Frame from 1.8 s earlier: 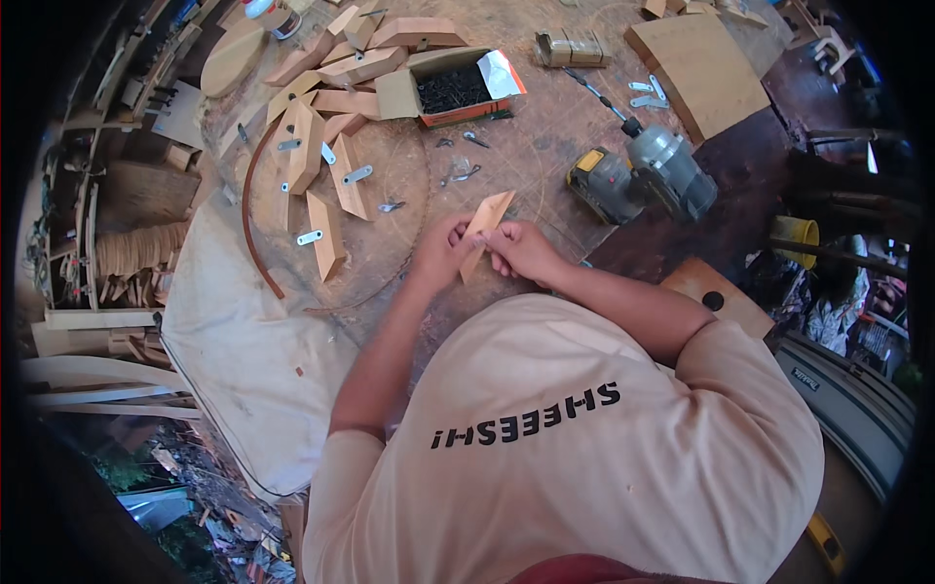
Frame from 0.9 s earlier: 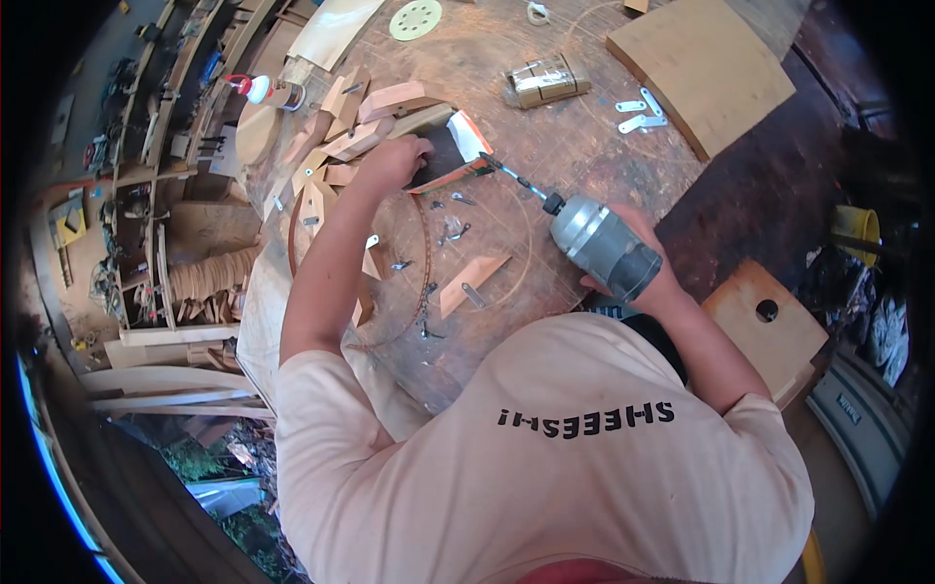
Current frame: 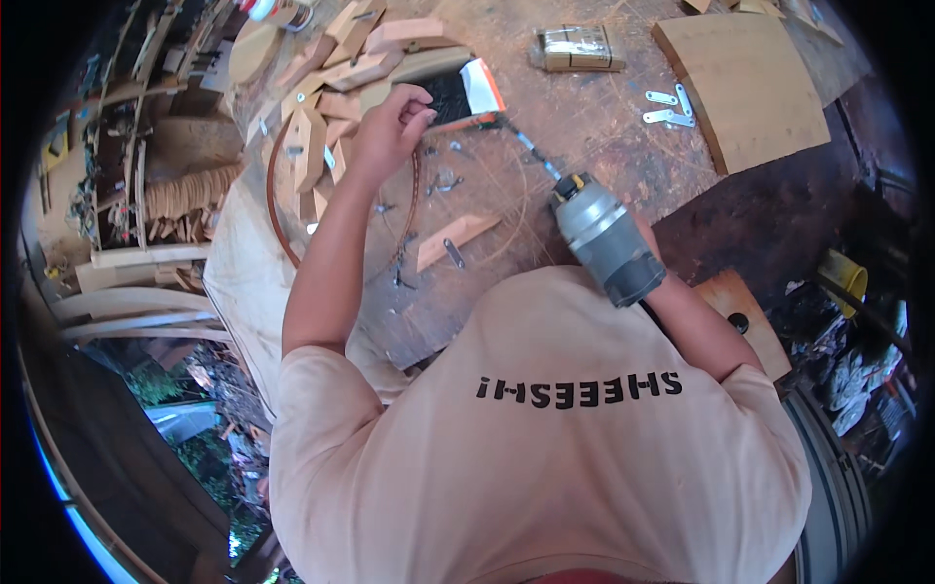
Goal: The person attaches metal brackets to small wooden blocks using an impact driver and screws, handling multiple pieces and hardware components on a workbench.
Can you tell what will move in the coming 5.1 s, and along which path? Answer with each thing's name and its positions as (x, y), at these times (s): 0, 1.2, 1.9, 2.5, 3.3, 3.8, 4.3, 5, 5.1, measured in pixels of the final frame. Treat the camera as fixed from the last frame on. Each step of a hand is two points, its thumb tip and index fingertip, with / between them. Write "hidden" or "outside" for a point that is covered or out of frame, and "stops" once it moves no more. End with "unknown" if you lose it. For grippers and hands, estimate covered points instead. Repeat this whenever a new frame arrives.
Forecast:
cordless impact driver: (606, 244) (583, 351) (564, 338) (550, 333) (514, 269) (513, 269) (512, 268) (505, 256) (512, 259)
black screw: (434, 111) (503, 242) (498, 230) (505, 230) (465, 239) stops
left hand: (429, 114)/(426, 108) (448, 266)/(462, 270) (437, 247)/(450, 249) (452, 248)/(469, 247) (467, 260)/(483, 242) (468, 260)/(483, 243) (444, 263)/(425, 230) (440, 257)/(433, 231) (440, 258)/(433, 231)
right hand: (595, 222)/(581, 206) (549, 375)/(536, 341) (532, 358)/(525, 316) (525, 356)/(514, 316) (484, 317)/(477, 281) (483, 317)/(476, 281) (483, 308)/(479, 287) (478, 308)/(470, 275) (487, 305)/(477, 275)

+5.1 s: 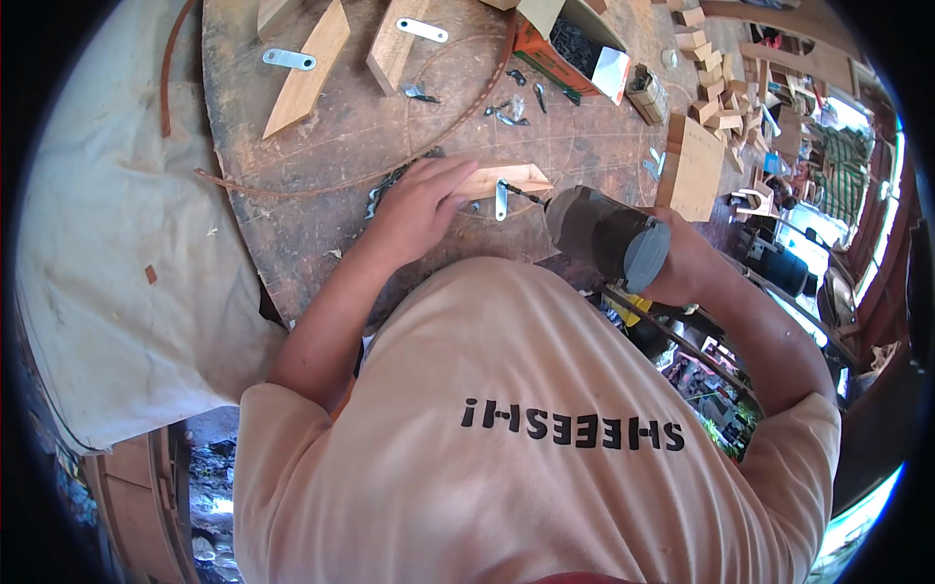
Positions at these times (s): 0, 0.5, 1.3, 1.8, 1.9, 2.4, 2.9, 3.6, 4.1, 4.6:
cordless impact driver: (608, 237) (605, 237) (596, 231) (593, 227) (594, 225) (590, 227) (650, 223) (658, 202) (687, 217) (687, 219)
mitered wooden block: (497, 180) (496, 179) (495, 179) (493, 179) (493, 179) (491, 179) (492, 170) (471, 166) outside outside
right hand: (623, 278)/(605, 245) (619, 275)/(605, 239) (612, 265)/(597, 222) (608, 264)/(594, 217) (609, 263)/(594, 216) (610, 249)/(596, 213) (647, 240)/(635, 195) (601, 195)/(606, 168) (641, 217)/(649, 178) (681, 92)/(686, 92)

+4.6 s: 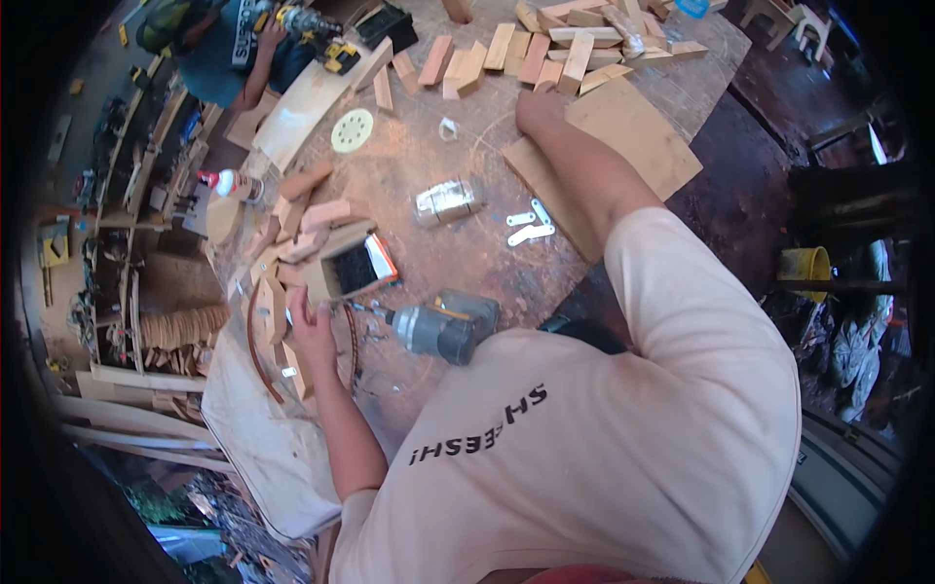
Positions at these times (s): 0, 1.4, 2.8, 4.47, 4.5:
mitered wooden block: (548, 77) (507, 371) (403, 369) (307, 473) (307, 473)
flat metal bracket: (520, 235) (521, 223) (487, 367) (409, 376) (409, 377)
left hand: (324, 302)/(304, 283) (517, 387)/(504, 355) (399, 374)/(385, 362) (371, 426)/(359, 418) (370, 426)/(358, 418)
right hand: (525, 104)/(534, 92) (525, 238)/(521, 230) (471, 397)/(467, 394) (361, 429)/(369, 424) (360, 429)/(368, 425)

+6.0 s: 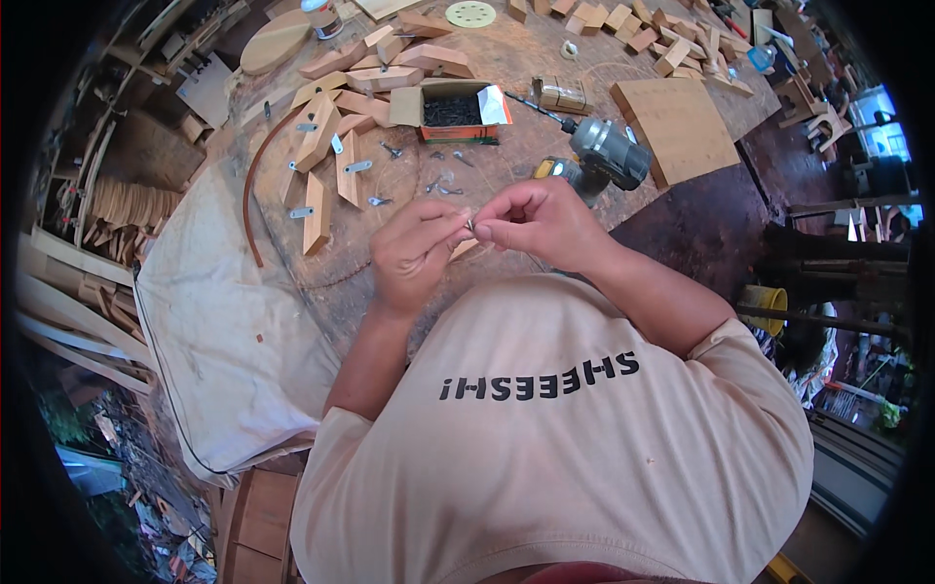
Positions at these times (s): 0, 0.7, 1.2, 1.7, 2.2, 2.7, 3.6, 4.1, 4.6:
mitered wooden block: (466, 247) (466, 247) (466, 247) (466, 247) (466, 247) (466, 247) (466, 247) (488, 215) (489, 217)
flat metal bracket: (470, 226) (477, 223) (470, 223) (456, 213) (454, 208) (408, 201) (456, 231) (489, 240) (488, 240)
scrap of dark plastic film: hidden hidden (479, 226) (470, 216) (462, 210) (475, 222) (464, 160) stops
left hand: (466, 227)/(466, 212) (470, 231)/(467, 212) (459, 232)/(458, 211) (441, 211)/(439, 197) (451, 215)/(447, 203) (390, 197)/(389, 191) (447, 221)/(446, 212) (475, 236)/(470, 214) (473, 239)/(469, 217)
right hand: (482, 225)/(479, 225) (486, 228)/(489, 229) (488, 227)/(490, 228) (477, 217)/(483, 218) (465, 208)/(468, 213) (478, 215)/(479, 219) (480, 174)/(478, 173) (492, 246)/(493, 257) (489, 248)/(487, 260)

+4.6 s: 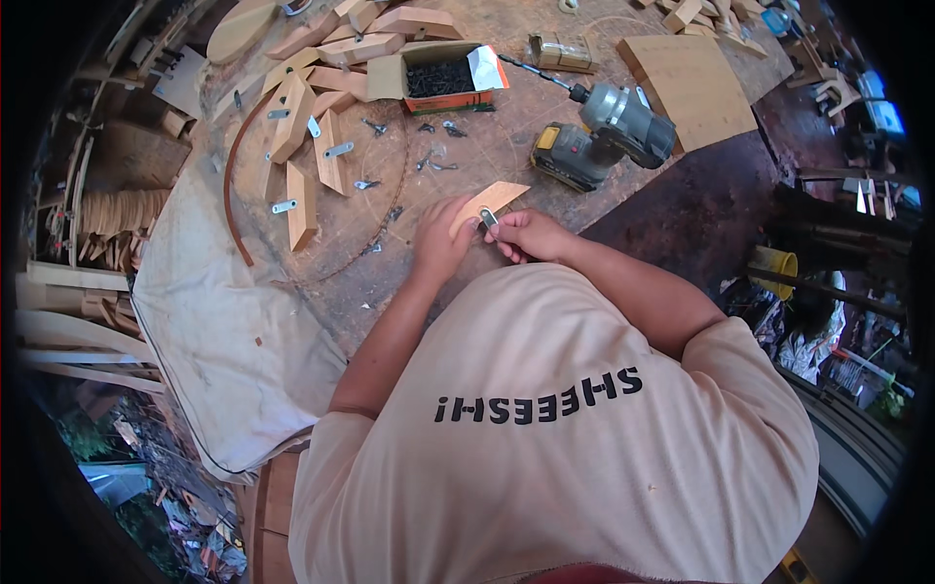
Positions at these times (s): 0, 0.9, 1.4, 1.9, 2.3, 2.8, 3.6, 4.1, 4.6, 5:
cordless impact driver: (621, 128) (621, 128) (621, 128) (621, 128) (615, 130) (573, 255) (600, 281) (578, 226) (654, 233) (675, 216)
black screw: hidden hidden hidden hidden (447, 131) (454, 211) (492, 242) (487, 217) (497, 176) (510, 145)
left hand: (472, 218)/(467, 194) (440, 130)/(435, 124) (414, 82)/(416, 79) (413, 86)/(414, 74) (442, 132)/(430, 130) (437, 209)/(437, 200) (483, 240)/(485, 235) (480, 211)/(481, 202) (490, 196)/(491, 173) (494, 245)/(478, 237)
right hand: (490, 226)/(490, 239) (533, 218)/(537, 231) (604, 205)/(602, 207) (618, 173)/(615, 166) (579, 151)/(579, 126) (589, 263)/(572, 231) (618, 287)/(602, 258) (600, 227)/(582, 190) (631, 238)/(623, 214) (633, 230)/(630, 207)

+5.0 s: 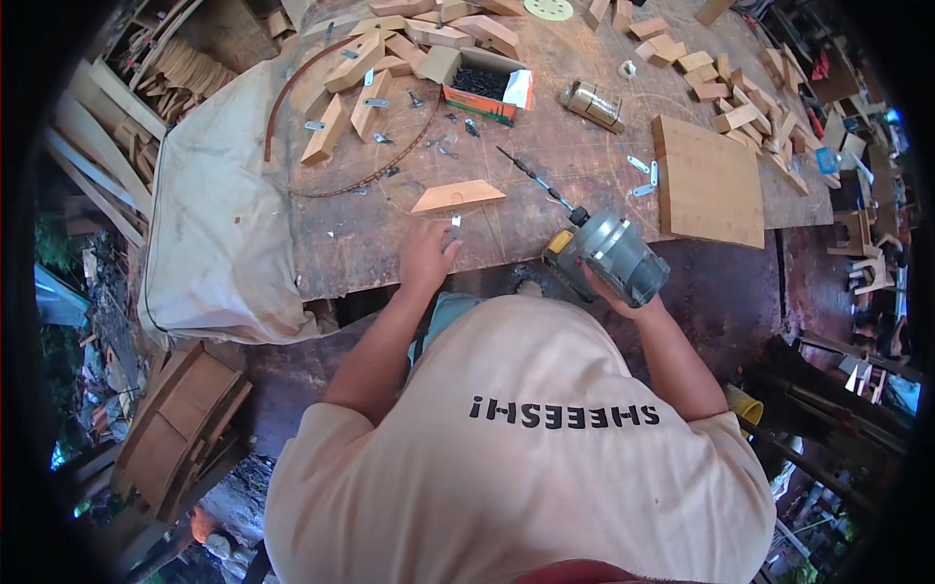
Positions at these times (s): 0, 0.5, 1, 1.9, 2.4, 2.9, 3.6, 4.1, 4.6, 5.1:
cordless impact driver: (617, 258) (607, 262) (618, 266) (615, 260) (583, 220) (566, 194) (549, 168) (542, 166) (509, 148) (444, 150)
mitered wooden block: (457, 194) (457, 194) (457, 194) (457, 194) (457, 194) (439, 188) (439, 189) (436, 192) (440, 187) (454, 194)
flat metal bracket: (454, 228) (451, 227) (452, 212) (456, 198) (463, 201) (467, 196) (465, 194) (464, 194) (466, 191) (469, 209)
black screw: (504, 152) (480, 186) (491, 194) (487, 200) (471, 188) (466, 190) (460, 188) (458, 189) (452, 185) hidden
left hand: (461, 240)/(451, 226) (447, 235)/(448, 232) (451, 219)/(452, 211) (453, 200)/(429, 176) (461, 206)/(438, 179) (465, 202)/(450, 176) (463, 200)/(450, 176) (462, 200)/(447, 174) (462, 198)/(449, 173) (463, 206)/(445, 184)
right hand: (584, 273)/(588, 249) (584, 282)/(585, 261) (593, 287)/(593, 259) (594, 282)/(591, 259) (577, 247)/(569, 222) (568, 226)/(561, 202) (558, 196)/(543, 171) (556, 193)/(539, 170) (535, 169)/(513, 148) (494, 165)/(499, 150)

